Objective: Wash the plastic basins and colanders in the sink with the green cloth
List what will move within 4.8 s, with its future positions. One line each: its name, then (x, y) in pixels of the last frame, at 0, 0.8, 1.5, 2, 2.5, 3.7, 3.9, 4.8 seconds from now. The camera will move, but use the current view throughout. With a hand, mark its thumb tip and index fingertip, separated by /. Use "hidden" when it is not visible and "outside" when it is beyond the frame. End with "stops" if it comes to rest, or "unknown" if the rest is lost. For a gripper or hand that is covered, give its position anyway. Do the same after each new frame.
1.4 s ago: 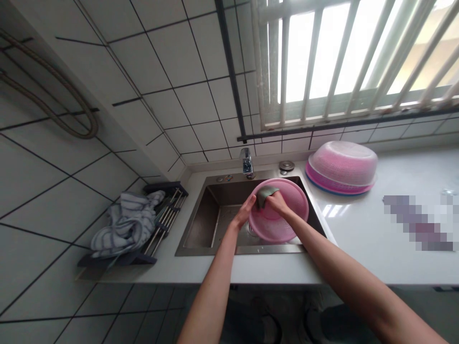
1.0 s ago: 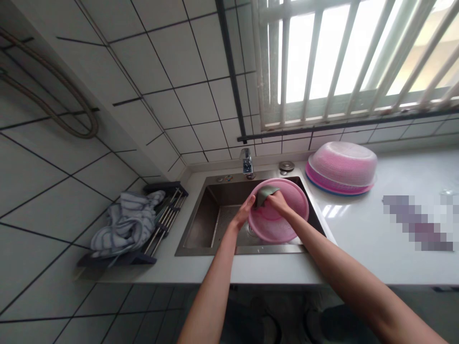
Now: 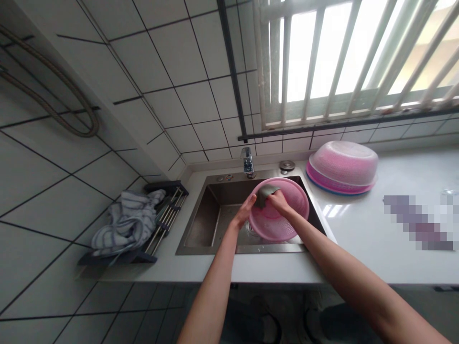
green cloth: (265, 195) (261, 199) (258, 205) (256, 209) hidden (262, 198) (255, 209) (259, 203)

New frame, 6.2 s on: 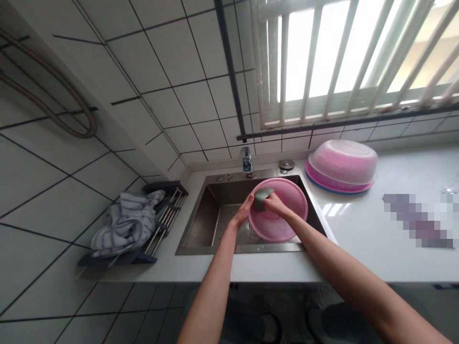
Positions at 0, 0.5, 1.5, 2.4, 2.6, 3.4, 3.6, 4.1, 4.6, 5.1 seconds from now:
pink plastic basin: (278, 210) (279, 209) (279, 207) (277, 210) (277, 208) (267, 200) (271, 203) stops
green cloth: (261, 198) (261, 196) (264, 195) (263, 196) (264, 194) (264, 203) (254, 204) (261, 210) (266, 196) (266, 191)
left hand: (254, 194)/(260, 193) (253, 195)/(261, 195) (257, 201)/(258, 197) (256, 195)/(261, 192) (257, 196)/(260, 191) (248, 192)/(250, 186) stops
right hand: (260, 201)/(259, 200) (261, 201)/(259, 199) (266, 205)/(264, 201) (263, 196)/(262, 196) (261, 199)/(261, 197) (266, 210)/(265, 208) (257, 212)/(255, 211) (263, 220)/(263, 220) (268, 205)/(265, 205) (268, 200)/(264, 197)

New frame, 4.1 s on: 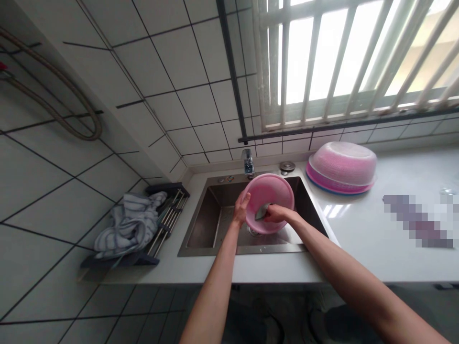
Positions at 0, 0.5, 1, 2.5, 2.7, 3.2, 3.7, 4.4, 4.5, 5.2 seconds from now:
pink plastic basin: (268, 204) (269, 204) (269, 205) (263, 200) (270, 207) (266, 202) (267, 209) (260, 220) stops
green cloth: (262, 211) (266, 197) (266, 192) (264, 198) (254, 215) (265, 199) (257, 211) (259, 193) (259, 195) (259, 198)
left hand: (249, 193)/(251, 189) (249, 193)/(251, 189) (249, 193)/(251, 189) (243, 191)/(246, 188) (249, 193)/(252, 192) (246, 192)/(248, 188) (251, 194)/(252, 192) (252, 204)/(253, 196) stops
right hand: (263, 221)/(264, 221) (268, 206)/(266, 206) (268, 201)/(265, 198) (266, 205)/(264, 206) (256, 216)/(255, 219) (264, 205)/(265, 209) (256, 202)/(253, 204) (263, 195)/(258, 192) (262, 196)/(258, 193) (264, 198)/(260, 196)

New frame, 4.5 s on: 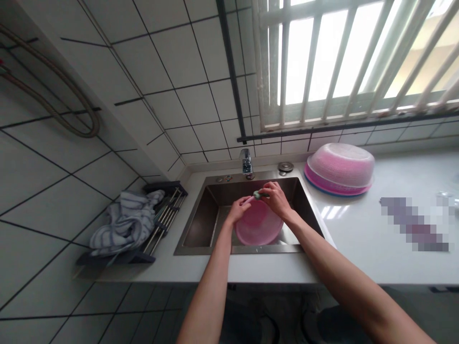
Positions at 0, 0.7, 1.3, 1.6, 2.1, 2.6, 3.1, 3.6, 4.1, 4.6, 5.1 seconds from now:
green cloth: (257, 195) (257, 198) (260, 195) (269, 187) (258, 197) (260, 196) (263, 194) (263, 193) (266, 193) (268, 190) (254, 196)
left hand: (250, 204)/(252, 197) (247, 207)/(251, 199) (248, 202)/(253, 196) (249, 203)/(253, 197) (251, 201)/(255, 197) (246, 200)/(249, 196) (243, 199)/(245, 196) (241, 200)/(243, 196) (240, 199)/(241, 195) (239, 198)/(240, 194) (248, 200)/(251, 195)
right hand: (261, 196)/(256, 193) (262, 198)/(259, 196) (264, 197)/(260, 196) (267, 187)/(269, 189) (258, 200)/(255, 196) (261, 198)/(256, 195) (263, 196)/(259, 194) (263, 195)/(259, 191) (266, 194)/(262, 191) (268, 192)/(265, 189) (258, 200)/(253, 197)

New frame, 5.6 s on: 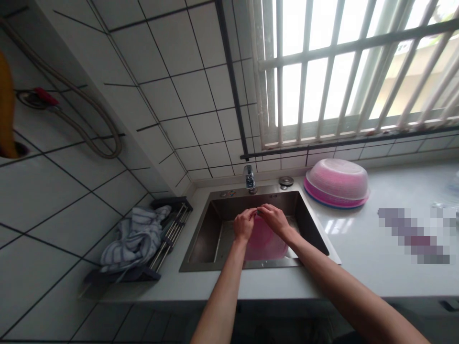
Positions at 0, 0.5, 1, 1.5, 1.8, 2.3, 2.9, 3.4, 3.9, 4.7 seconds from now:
green cloth: (258, 210) (257, 210) (258, 209) (258, 208) (273, 205) (266, 207) (266, 207) (261, 209) (260, 210) (264, 207)
left hand: (253, 213)/(257, 209) (253, 212)/(256, 208) (251, 212)/(254, 211) (251, 212)/(253, 211) (245, 213)/(246, 204) (248, 214)/(254, 208) (251, 214)/(255, 211) (253, 214)/(257, 212) (252, 214)/(256, 213) (250, 214)/(253, 212)
right hand: (262, 213)/(258, 210) (261, 212)/(257, 210) (261, 211)/(259, 211) (263, 210)/(260, 209) (275, 205)/(271, 203) (269, 208)/(264, 206) stops

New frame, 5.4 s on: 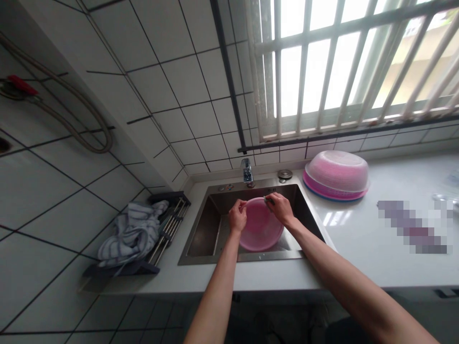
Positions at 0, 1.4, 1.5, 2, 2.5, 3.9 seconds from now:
green cloth: (268, 201) (261, 204) (261, 204) (258, 204) stops
left hand: (246, 207)/(248, 205) (248, 207)/(252, 202) (249, 206)/(253, 203) (249, 206)/(252, 204) (248, 207)/(251, 205) (253, 209)/(256, 209)
right hand: (267, 202)/(264, 201) (263, 205)/(259, 203) (263, 205)/(260, 203) (261, 205)/(260, 204) (262, 205)/(260, 204) (259, 208)/(256, 206)

